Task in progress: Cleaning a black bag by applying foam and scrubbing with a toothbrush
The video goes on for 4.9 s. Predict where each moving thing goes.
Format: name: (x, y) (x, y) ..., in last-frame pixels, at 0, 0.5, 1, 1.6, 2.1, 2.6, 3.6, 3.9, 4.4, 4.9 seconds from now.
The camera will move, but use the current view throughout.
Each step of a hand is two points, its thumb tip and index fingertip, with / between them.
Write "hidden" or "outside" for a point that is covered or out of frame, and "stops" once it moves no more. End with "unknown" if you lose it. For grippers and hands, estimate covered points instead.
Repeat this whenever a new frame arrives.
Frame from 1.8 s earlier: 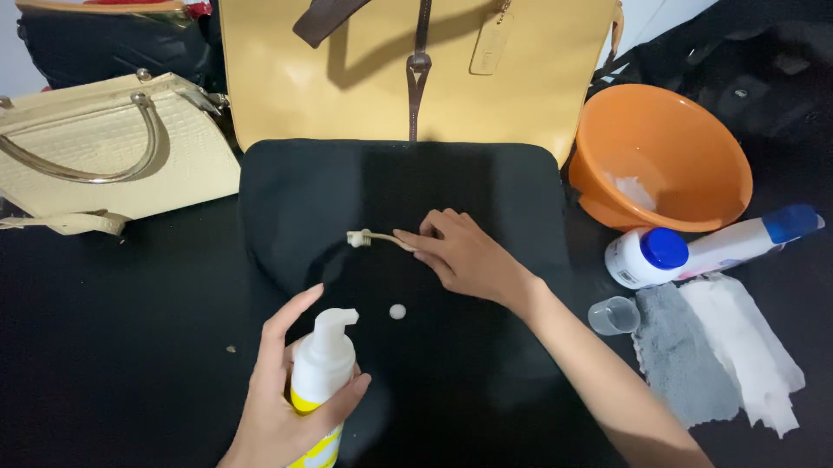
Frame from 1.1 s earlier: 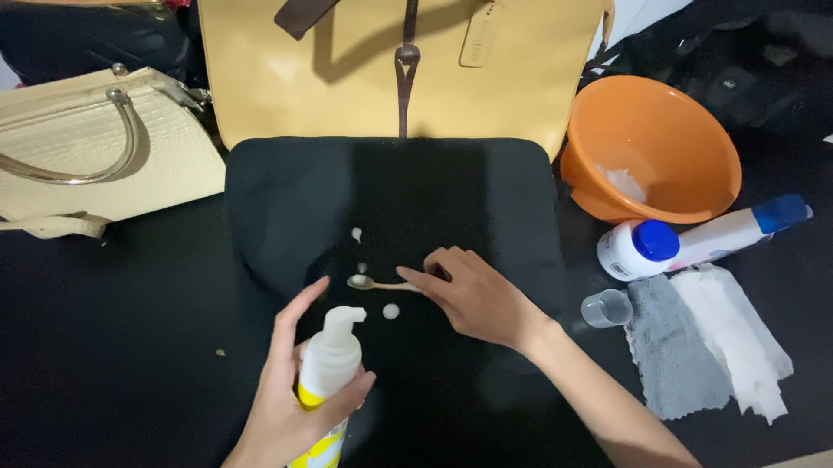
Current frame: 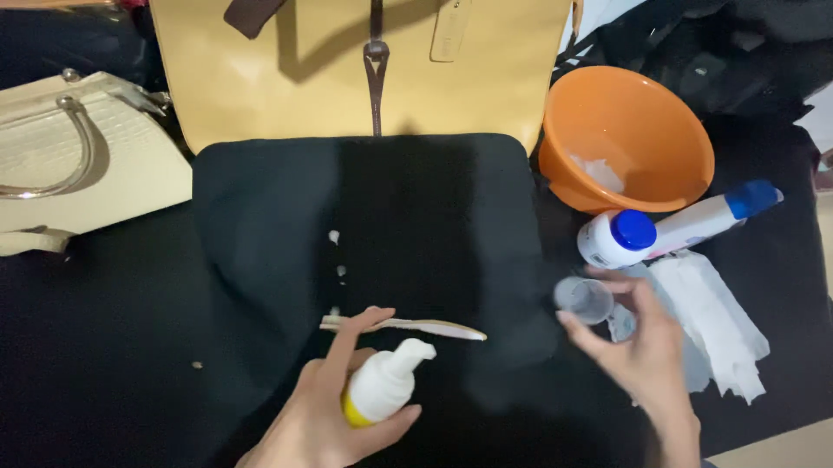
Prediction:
beige toothbrush: (405, 324) (405, 324) (405, 324) (405, 324) (405, 324) (395, 208) (385, 225) (388, 209) (366, 250) (357, 237)
yellow and white foam pump bottle: (370, 396) (395, 405) (416, 427) (633, 327) (642, 303) stops
clear plastic bottle cap: (583, 299) (437, 382) (449, 407) (713, 310) (699, 290) stops
left hand: (417, 416)/(396, 314) (432, 434)/(417, 309) (433, 445)/(425, 311) (351, 342)/(316, 277) (226, 249)/(192, 242) (215, 232)/(223, 224) stops
right hand: (557, 326)/(586, 293) (456, 415)/(426, 364) (475, 409)/(433, 390) (656, 347)/(743, 230) (544, 329)/(561, 294) (442, 226)/(419, 223) (416, 243)/(384, 240) (432, 222)/(399, 221) (420, 233)/(374, 236) (404, 229)/(376, 231)

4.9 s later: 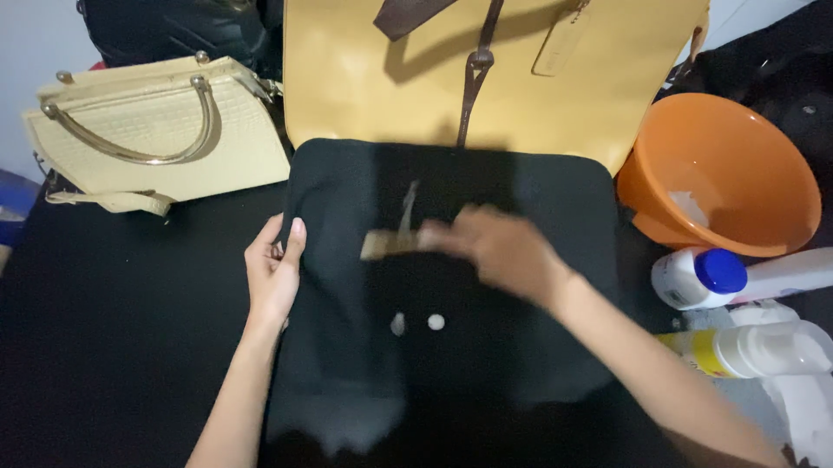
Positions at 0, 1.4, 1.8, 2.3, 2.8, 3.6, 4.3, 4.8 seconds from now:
beige toothbrush: (429, 239) (456, 231) (453, 267) (461, 273) (464, 198) (469, 216) (472, 235) (460, 247)
flat black fabric bag: (445, 273) (448, 279) (444, 277) (448, 280) (444, 275) (447, 278) (448, 281) (463, 303)
left hand: (296, 220)/(305, 211) (295, 221)/(304, 209) (295, 222)/(304, 211) (296, 222)/(305, 215) (294, 221)/(304, 212) (294, 220)/(307, 211) (294, 226)/(305, 221) (322, 223)/(318, 231)
right hand: (475, 237)/(446, 236) (505, 245)/(467, 234) (493, 261)/(460, 262) (507, 267)/(486, 274) (501, 227)/(465, 210) (479, 256)/(477, 251) (489, 265)/(478, 240) (463, 295)/(445, 246)

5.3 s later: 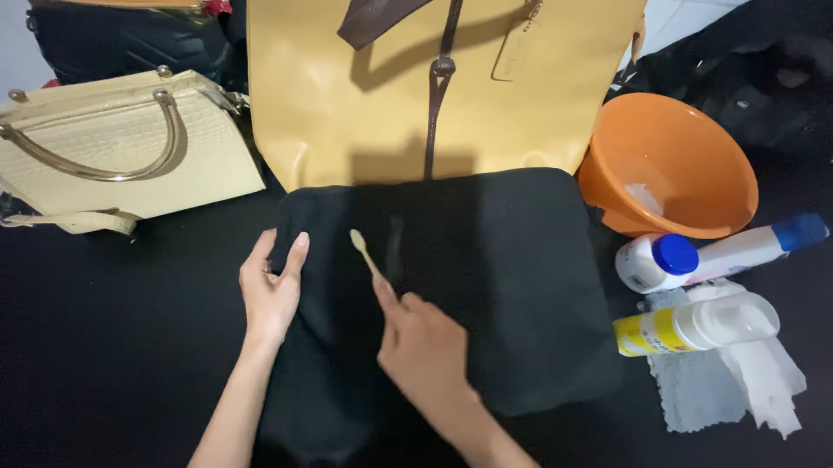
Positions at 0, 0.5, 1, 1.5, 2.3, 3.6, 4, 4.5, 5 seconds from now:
beige toothbrush: (377, 274) (455, 237) (397, 259) (445, 246) (431, 277) (455, 298) (438, 314) (438, 331) (385, 345)
flat black fabric bag: (440, 300) (438, 265) (441, 267) (443, 266) (442, 267) (440, 266) (438, 260) (434, 242) (436, 238)
left hand: (304, 236)/(304, 237) (300, 194)/(299, 190) (304, 198)/(304, 193) (306, 198)/(309, 195) (304, 200)/(308, 196) (303, 197)/(306, 190) (301, 191)/(306, 191) (295, 164)/(300, 166) (292, 165)/(296, 174)
right hand: (409, 316)/(387, 277) (455, 283)/(446, 260) (414, 303)/(410, 306) (449, 295)/(434, 252) (440, 324)/(424, 277) (454, 353)/(440, 304) (453, 369)/(439, 316) (446, 389)/(432, 328) (421, 400)/(405, 341)

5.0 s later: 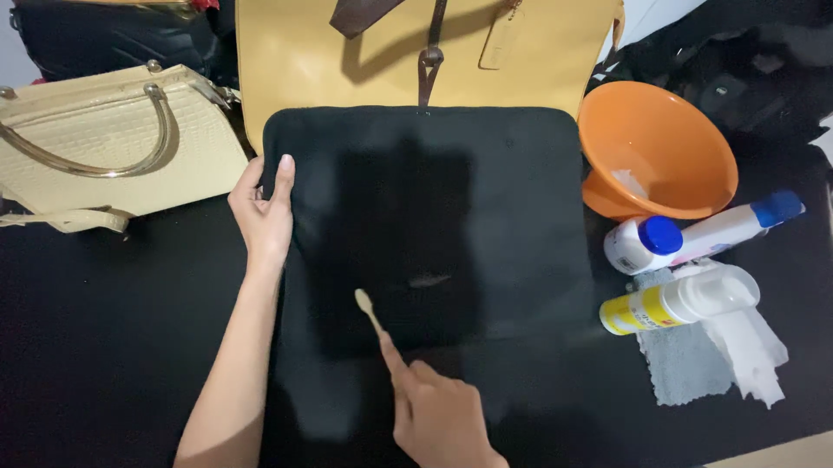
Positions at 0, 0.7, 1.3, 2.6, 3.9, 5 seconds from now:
beige toothbrush: (383, 335) (400, 319) (414, 327) (420, 300) (458, 241) (454, 335)
right hand: (419, 387)/(402, 331) (427, 362)/(414, 324) (442, 377)/(431, 339) (441, 350)/(431, 297) (468, 284)/(458, 282) (502, 350)/(502, 357)

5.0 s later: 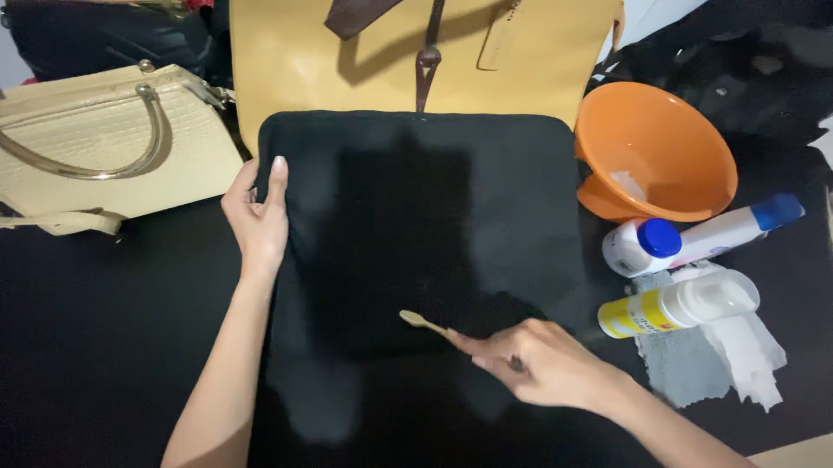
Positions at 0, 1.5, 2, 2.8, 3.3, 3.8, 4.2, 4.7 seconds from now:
beige toothbrush: (453, 337) (461, 214) (448, 260) (444, 212) (449, 222) (441, 238) (432, 199) (435, 144)
flat black fabric bag: (423, 233) (422, 212) (425, 226) (424, 219) (425, 202) stops
left hand: (281, 158)/(287, 159) (374, 325)/(383, 316) (399, 345)/(405, 327) (398, 341)/(428, 314) (405, 326)/(422, 296) (405, 324)/(423, 296) (397, 329)/(423, 294) (385, 322)/(399, 290)
right hand: (501, 352)/(502, 359) (505, 237)/(453, 222) (489, 262)/(452, 259) (477, 222)/(434, 214) (480, 242)/(457, 236) (477, 235)/(439, 226) (468, 218)/(422, 200) (467, 167)/(433, 137)

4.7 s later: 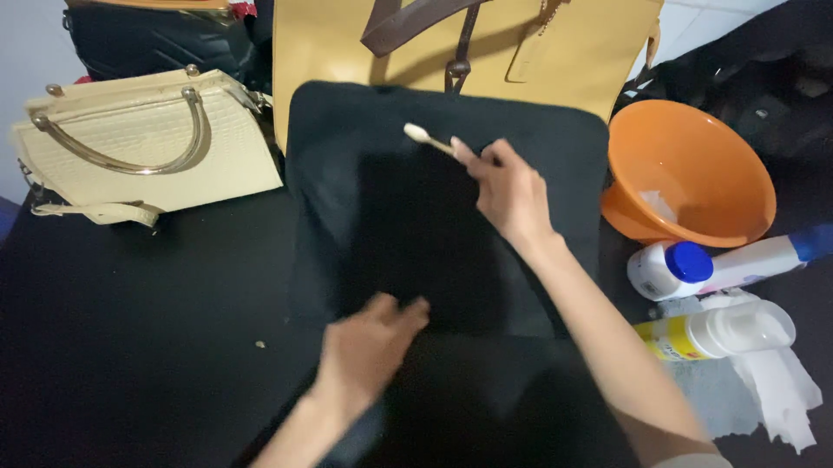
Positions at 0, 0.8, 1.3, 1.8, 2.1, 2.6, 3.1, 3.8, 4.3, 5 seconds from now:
beige toothbrush: (458, 153) (403, 240) (456, 166) (424, 183) (408, 181) (507, 186) (537, 144) (488, 171) (397, 238) (387, 217)
flat black fabric bag: (444, 213) (433, 215) (433, 216) (433, 221) stops
left hand: (399, 327)/(415, 296) (284, 202)/(269, 178) (284, 204)/(266, 182) (282, 211)/(265, 192) (284, 210)/(265, 188) (285, 216)/(263, 196) (282, 216)/(263, 195) (282, 222)/(270, 206) (279, 217)/(268, 203) (278, 216)/(266, 199)
right hand: (489, 177)/(457, 146) (433, 224)/(398, 224) (473, 199)/(441, 168) (437, 203)/(426, 171) (415, 208)/(406, 205) (515, 194)/(493, 166) (519, 188)/(529, 141) (492, 206)/(484, 201) (431, 251)/(418, 243) (412, 244)/(398, 220)

